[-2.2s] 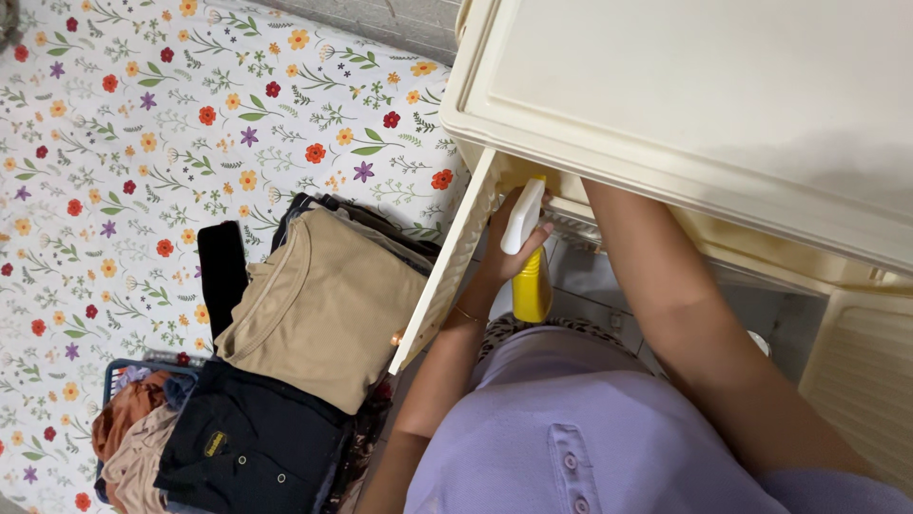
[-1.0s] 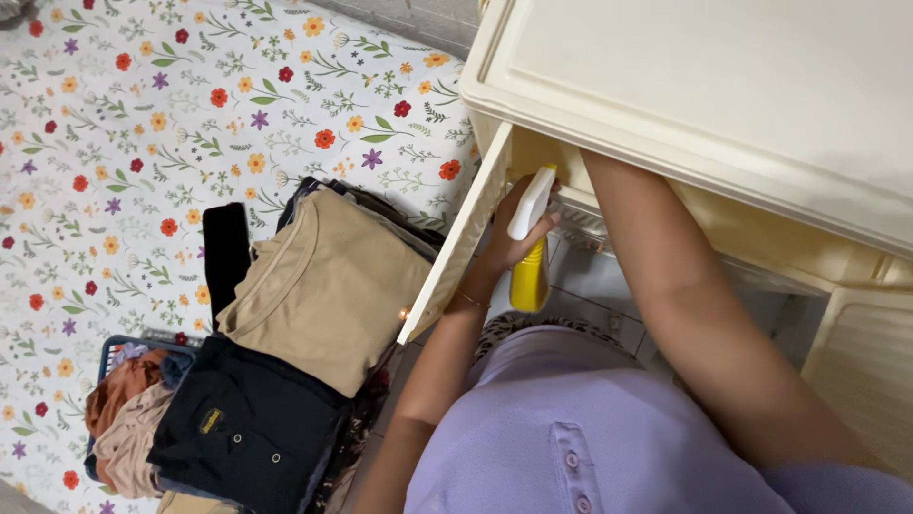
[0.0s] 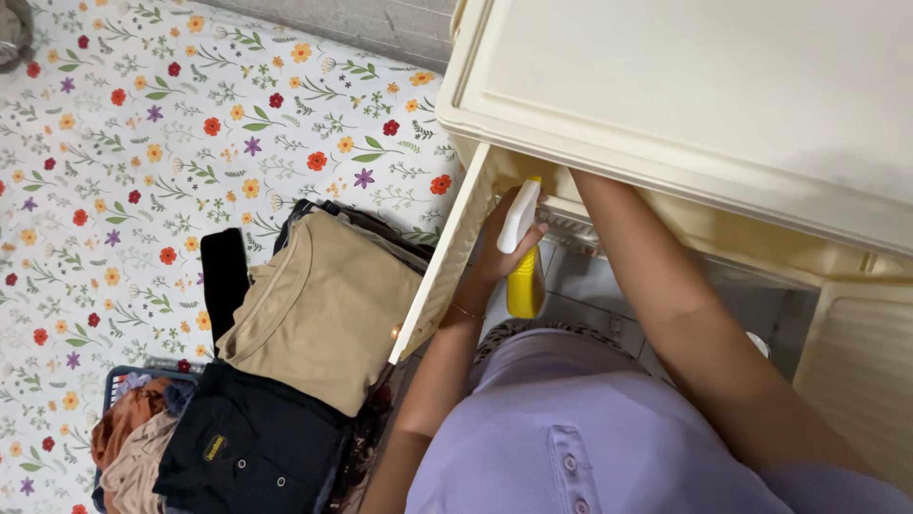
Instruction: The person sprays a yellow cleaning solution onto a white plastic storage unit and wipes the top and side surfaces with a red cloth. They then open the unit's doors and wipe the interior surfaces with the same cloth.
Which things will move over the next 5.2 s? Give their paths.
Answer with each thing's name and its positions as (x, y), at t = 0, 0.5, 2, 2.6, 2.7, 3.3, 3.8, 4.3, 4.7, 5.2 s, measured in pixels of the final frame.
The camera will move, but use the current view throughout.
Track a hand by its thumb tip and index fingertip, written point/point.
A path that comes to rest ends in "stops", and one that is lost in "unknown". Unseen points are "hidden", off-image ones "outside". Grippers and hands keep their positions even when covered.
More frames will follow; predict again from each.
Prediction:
yellow spray bottle with white trigger: (524, 254) (518, 256) (520, 256) (516, 250) (517, 255) (554, 270) (530, 260) (536, 263) (555, 265) (575, 267)
red cloth: (498, 157) (495, 165) hidden (536, 177) (553, 190) hidden hidden hidden hidden hidden
left hand: (545, 226)/(536, 187) (545, 231)/(540, 196) (541, 234)/(536, 193) (532, 220)/(529, 190) (534, 218)/(533, 194) (572, 229)/(570, 209) (553, 218)/(547, 223) (566, 235)/(557, 232) (589, 240)/(581, 232) (601, 232)/(602, 224)
right hand: (552, 83)/(556, 69) (515, 135)/(509, 121) (559, 111)/(561, 87) (564, 160)/(558, 134) (593, 170)/(596, 138) (596, 177)/(604, 156) (703, 187)/(717, 171) (641, 170)/(651, 156) (673, 156)/(684, 143) (652, 145)/(662, 131)

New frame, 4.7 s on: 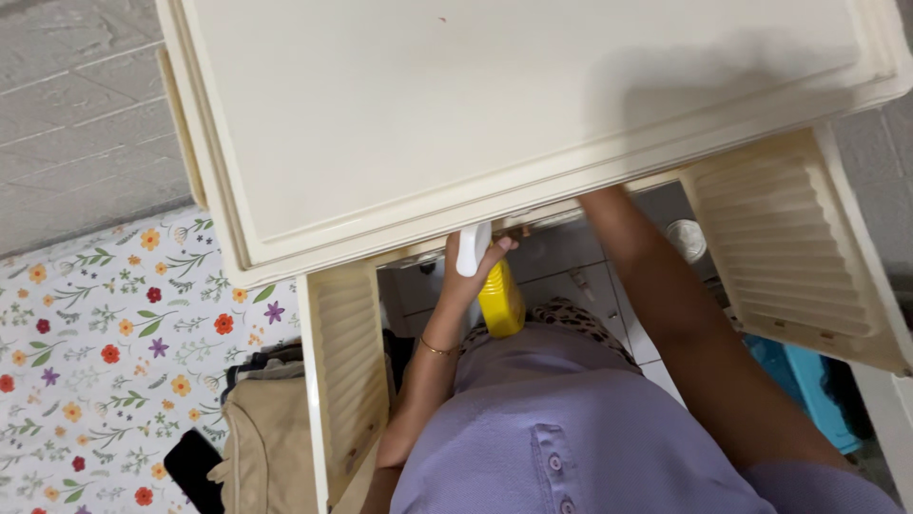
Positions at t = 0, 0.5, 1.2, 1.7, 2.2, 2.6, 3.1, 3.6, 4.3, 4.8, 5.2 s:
yellow spray bottle with white trigger: (494, 280) (511, 270) (511, 278) (507, 275) (508, 273) (508, 274) (519, 272) (551, 264) stops
left hand: (506, 240)/(496, 237) (511, 228)/(508, 219) (513, 228)/(515, 216) (512, 226)/(511, 214) (510, 224)/(509, 211) (515, 229)/(508, 228) (534, 231)/(520, 217) (584, 234)/(576, 192) (582, 226)/(575, 192) stops
right hand: (529, 120)/(531, 102) (506, 122)/(507, 104) (545, 96)/(551, 78) (561, 86)/(566, 68) (490, 148)/(487, 133) (551, 76)/(553, 58) (573, 83)/(576, 67) (616, 113)/(621, 96) (586, 110)/(590, 91) (568, 80)/(570, 57) (573, 103)/(575, 79)

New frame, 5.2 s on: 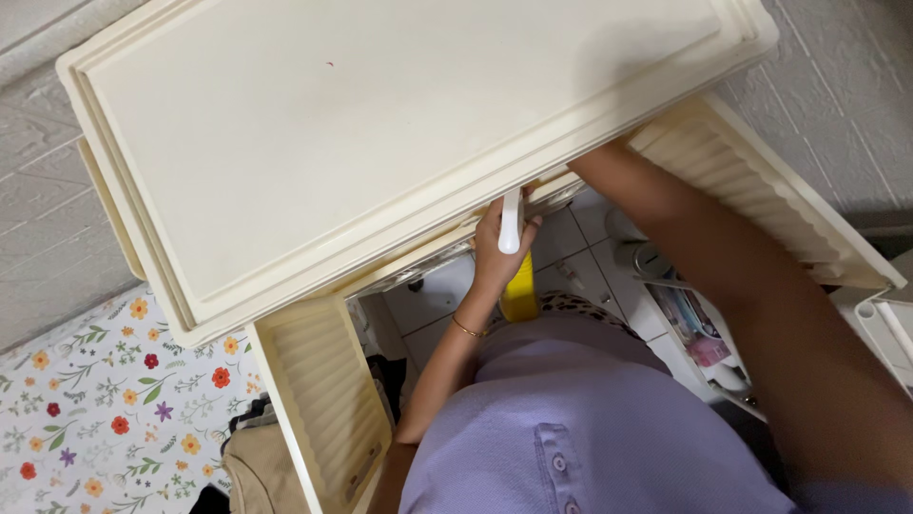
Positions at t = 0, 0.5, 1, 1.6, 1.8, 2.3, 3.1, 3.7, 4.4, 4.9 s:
yellow spray bottle with white trigger: (516, 261) (543, 264) (546, 261) (545, 258) (544, 255) (502, 303) (422, 423) (408, 443) (413, 448) (416, 454)
red cloth: hidden hidden hidden hidden hidden (539, 214) (390, 352) (393, 350) (382, 367) (379, 370)
cream ribbed plastic cabinet door: (322, 408) (322, 408) (322, 408) (322, 408) (322, 408) (322, 408) (343, 340) (321, 342) (320, 347) (316, 352)
left hand: (538, 221)/(527, 189) (556, 212)/(551, 190) (567, 206)/(558, 197) (569, 206)/(559, 189) (568, 205)/(557, 183) (527, 283)/(494, 255) (430, 411)/(396, 395) (408, 467)/(388, 414) (423, 451)/(394, 403) (427, 452)/(402, 407)
right hand: (513, 100)/(512, 76) (523, 86)/(524, 56) (577, 145)/(581, 113) (590, 120)/(600, 96) (591, 125)/(601, 101) (542, 221)/(522, 200) (406, 356)/(389, 363) (401, 358)/(392, 366) (401, 389)/(378, 393) (397, 393)/(379, 394)

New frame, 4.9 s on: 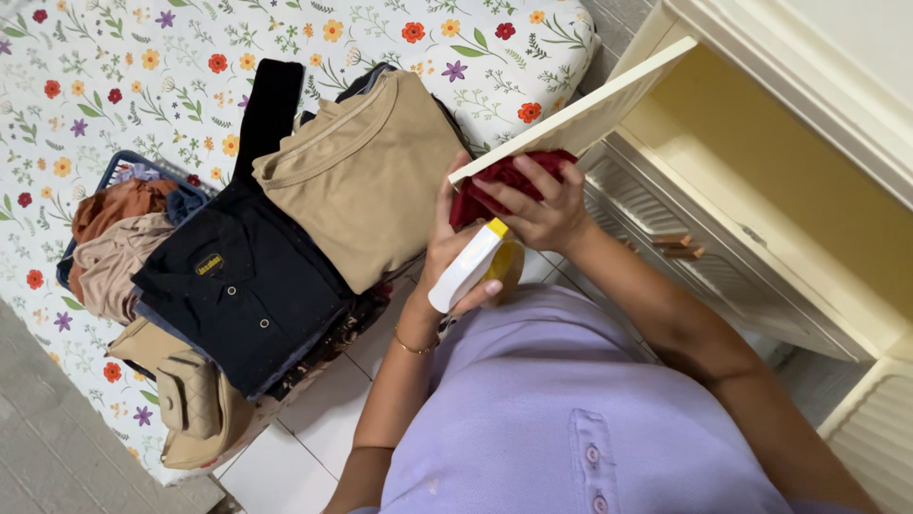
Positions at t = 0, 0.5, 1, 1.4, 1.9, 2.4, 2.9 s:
red cloth: (506, 186) (566, 143) (606, 119) (636, 110) (641, 93) (595, 151) (536, 199)
cream ribbed plastic cabinet door: (571, 117) (561, 125) (550, 132) (552, 127) (543, 120) (552, 115) (554, 110)
left hand: (501, 278)/(511, 229) (513, 269)/(515, 220) (508, 267)/(508, 221) (504, 269)/(505, 223) (496, 263)/(500, 224) (477, 269)/(491, 232) (476, 268)/(494, 236)
right hand: (491, 214)/(482, 196) (545, 173)/(552, 131) (590, 144)/(600, 101) (622, 131)/(649, 81) (628, 119)/(650, 60) (595, 157)/(604, 127) (553, 186)/(544, 177)

